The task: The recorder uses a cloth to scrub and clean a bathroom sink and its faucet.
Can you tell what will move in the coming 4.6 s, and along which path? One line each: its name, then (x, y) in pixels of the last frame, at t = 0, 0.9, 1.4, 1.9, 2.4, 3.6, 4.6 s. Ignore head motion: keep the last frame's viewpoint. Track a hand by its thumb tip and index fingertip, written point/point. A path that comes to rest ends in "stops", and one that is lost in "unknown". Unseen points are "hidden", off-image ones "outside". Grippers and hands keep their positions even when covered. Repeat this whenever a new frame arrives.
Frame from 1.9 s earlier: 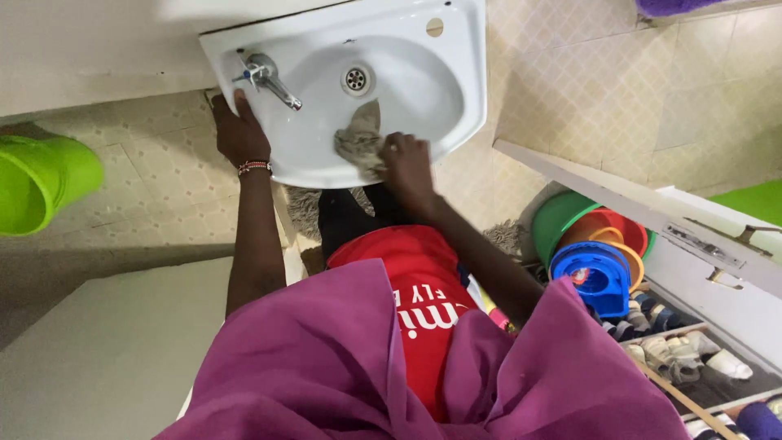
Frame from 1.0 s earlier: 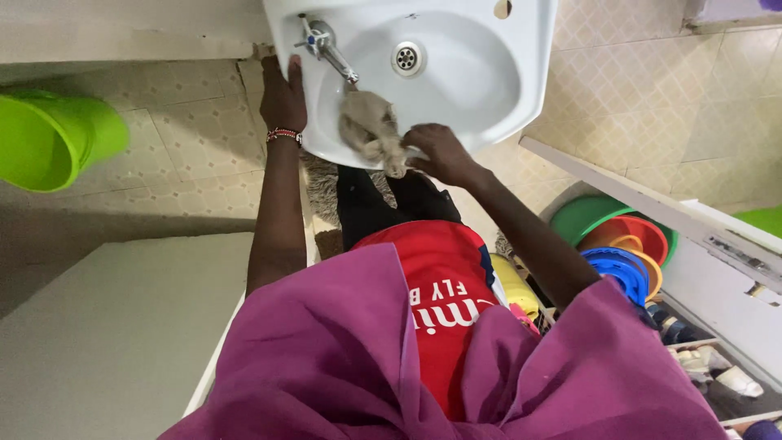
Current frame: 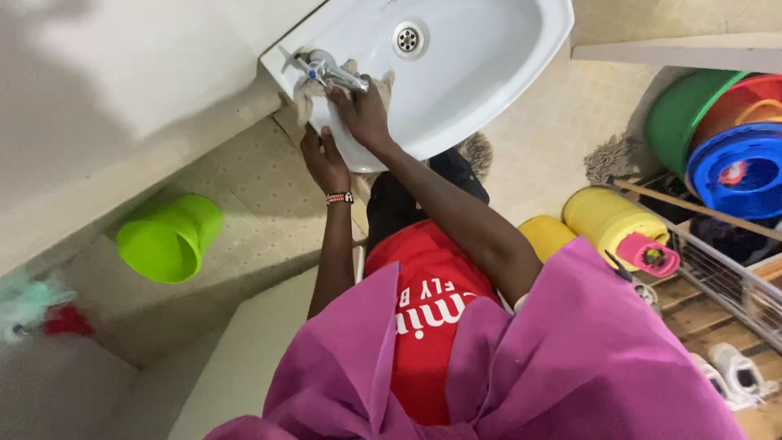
grey-beige cleaning cloth: (346, 89) (342, 27) (360, 25) (350, 14) (385, 45) (324, 77) (323, 87)
left hand: (327, 129)/(311, 119) (335, 120)/(322, 113) (336, 116)/(316, 104) (333, 116)/(316, 106) (333, 127)/(307, 111) (251, 95)/(262, 93) (278, 118)/(263, 106)
right hand: (331, 99)/(340, 92) (339, 33)/(350, 18) (288, 39)/(294, 27) (350, 30)/(352, 12) (376, 95)/(387, 87) (255, 92)/(258, 45) (290, 144)/(276, 102)

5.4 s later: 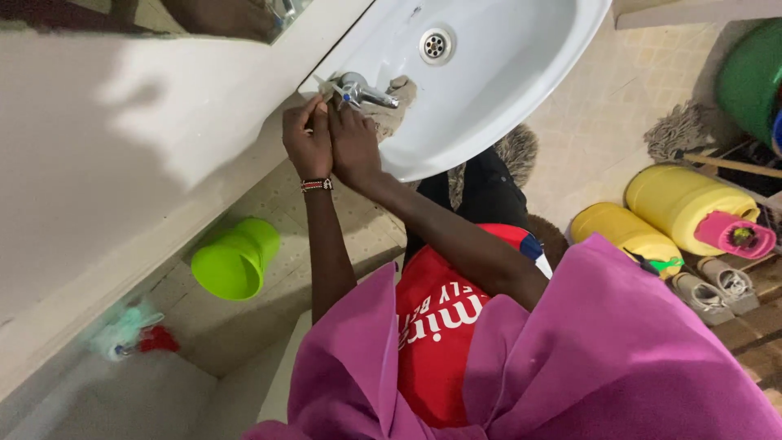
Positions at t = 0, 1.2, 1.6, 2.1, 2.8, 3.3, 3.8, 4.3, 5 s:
grey-beige cleaning cloth: (376, 110) (377, 107) (374, 103) (370, 99) (348, 106) (320, 123) (319, 112) (304, 114) (300, 104)
left hand: (320, 102)/(317, 95) (343, 132)/(335, 116) (346, 127)/(335, 114) (349, 127)/(337, 116) (348, 146)/(342, 138) (344, 126)/(357, 130) (340, 140)/(353, 150) (323, 141)/(337, 152) (320, 147)/(326, 143)
right hand: (326, 140)/(329, 97) (356, 141)/(348, 114) (359, 134)/(337, 112) (365, 128)/(334, 117) (345, 98)/(338, 89) (290, 127)/(281, 123) (338, 127)/(307, 116) (317, 119)/(300, 117) (306, 116)/(297, 109)

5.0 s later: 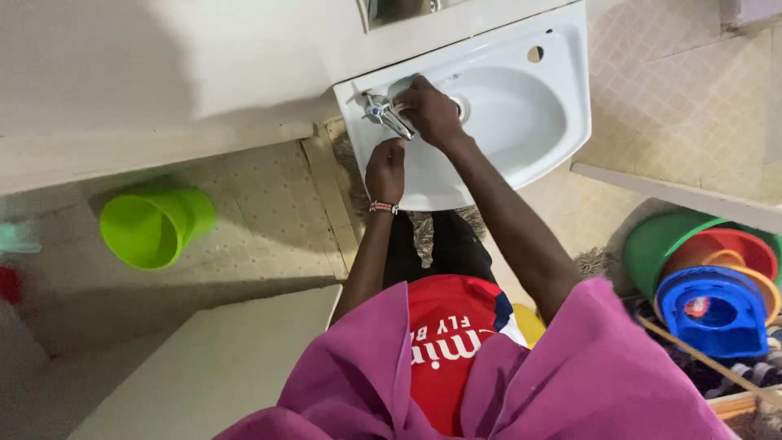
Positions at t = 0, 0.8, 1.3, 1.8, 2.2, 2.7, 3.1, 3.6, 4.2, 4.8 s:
grey-beige cleaning cloth: (403, 95) (401, 140) (391, 134) (377, 120) (378, 125) (373, 122) (371, 140) (378, 134) (393, 160) (418, 160)
left hand: (400, 140)/(400, 140) (363, 175)/(359, 180) (369, 189)/(370, 190) (367, 195)/(371, 195) (357, 193)/(360, 190) (351, 192)/(360, 199) (355, 184)/(357, 186) (360, 182)/(350, 180) (371, 194)/(374, 194) (355, 224)/(361, 222)
right hand: (401, 108)/(398, 98) (354, 142)/(356, 128) (344, 144)/(343, 126) (336, 110)/(333, 93) (339, 130)/(328, 117) (344, 111)/(332, 72) (357, 184)/(345, 148) (352, 177)/(341, 144) (410, 213)/(386, 192) (428, 208)/(413, 194)

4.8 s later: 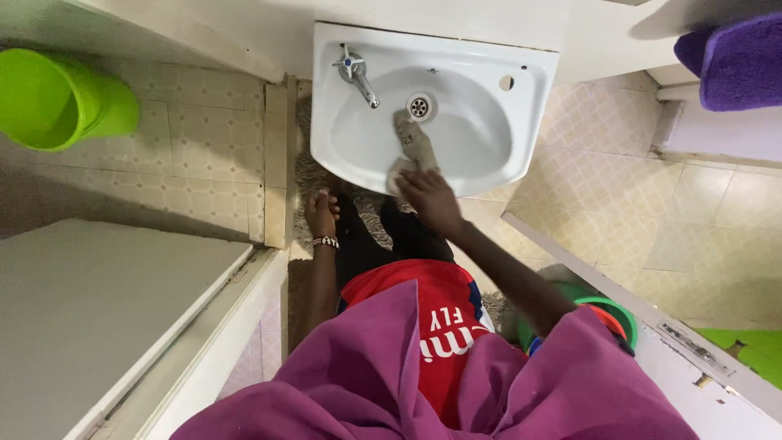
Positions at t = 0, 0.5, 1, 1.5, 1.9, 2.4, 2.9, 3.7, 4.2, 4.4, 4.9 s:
grey-beige cleaning cloth: (413, 149) (351, 146) (368, 138) (388, 139) (393, 140) (408, 132) (426, 147) (455, 66) (416, 99) (429, 96) (462, 95)
left hand: (322, 187)/(328, 188) (326, 191)/(327, 185) (323, 194)/(326, 195) (315, 191)/(315, 191) (315, 181)/(318, 182) (312, 180)/(314, 180) (311, 176)/(312, 173) (299, 168)/(301, 166) (319, 126)/(313, 110) (341, 126)/(321, 91) (343, 126)/(326, 99)
right hand: (403, 198)/(395, 179) (328, 185)/(316, 168) (325, 169)/(319, 152) (339, 170)/(338, 155) (341, 169)/(340, 157) (365, 170)/(369, 153) (409, 185)/(410, 172) (451, 71)/(471, 70) (368, 106)/(375, 93) (388, 87)/(402, 71) (423, 83)/(435, 77)

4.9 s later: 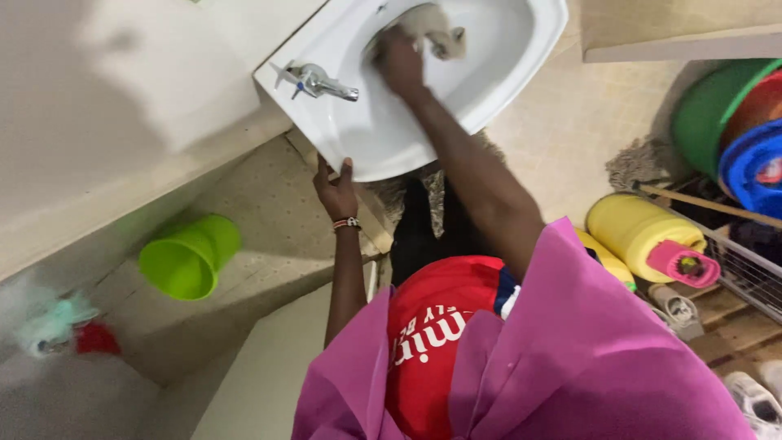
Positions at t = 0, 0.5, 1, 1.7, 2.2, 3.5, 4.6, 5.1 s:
grey-beige cleaning cloth: (422, 31) (388, 102) (397, 125) (453, 124) (485, 27) (541, 47) (498, 13) outside
left hand: (347, 159)/(320, 150) (348, 159)/(325, 149) (364, 164)/(338, 156) (378, 155)/(350, 158) (383, 153)/(357, 158) (377, 152)/(352, 159) (371, 151)/(349, 153) (375, 147)/(351, 149)
right hand: (380, 56)/(385, 41) (393, 139)/(408, 142) (374, 150)/(370, 127) (452, 140)/(447, 130) (482, 70)/(474, 29) (537, 74)/(540, 57) (513, 4)/outside outside

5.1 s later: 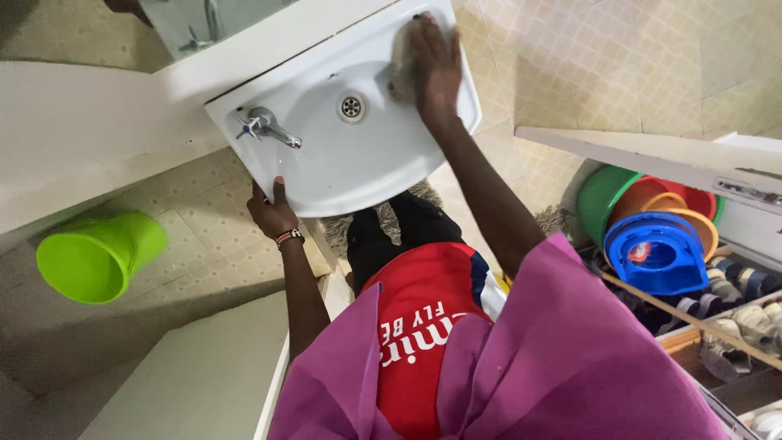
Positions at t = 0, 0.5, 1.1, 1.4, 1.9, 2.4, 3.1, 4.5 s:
grey-beige cleaning cloth: (408, 61) (388, 53) (328, 83) (306, 96) (273, 112) (292, 110) (301, 90) (314, 123)
left hand: (280, 177)/(257, 175) (282, 175)/(259, 172) (283, 181)/(265, 179) (277, 182)/(258, 177) (275, 184)/(254, 177) (258, 183)/(243, 167) (241, 155)/(250, 161) (303, 101)/(325, 107)
right hand: (423, 55)/(418, 26) (394, 56)/(391, 47) (332, 84)/(326, 76) (297, 97)/(290, 92) (261, 108)/(266, 103) (293, 118)/(298, 101) (273, 116)/(285, 112) (329, 146)/(327, 138)

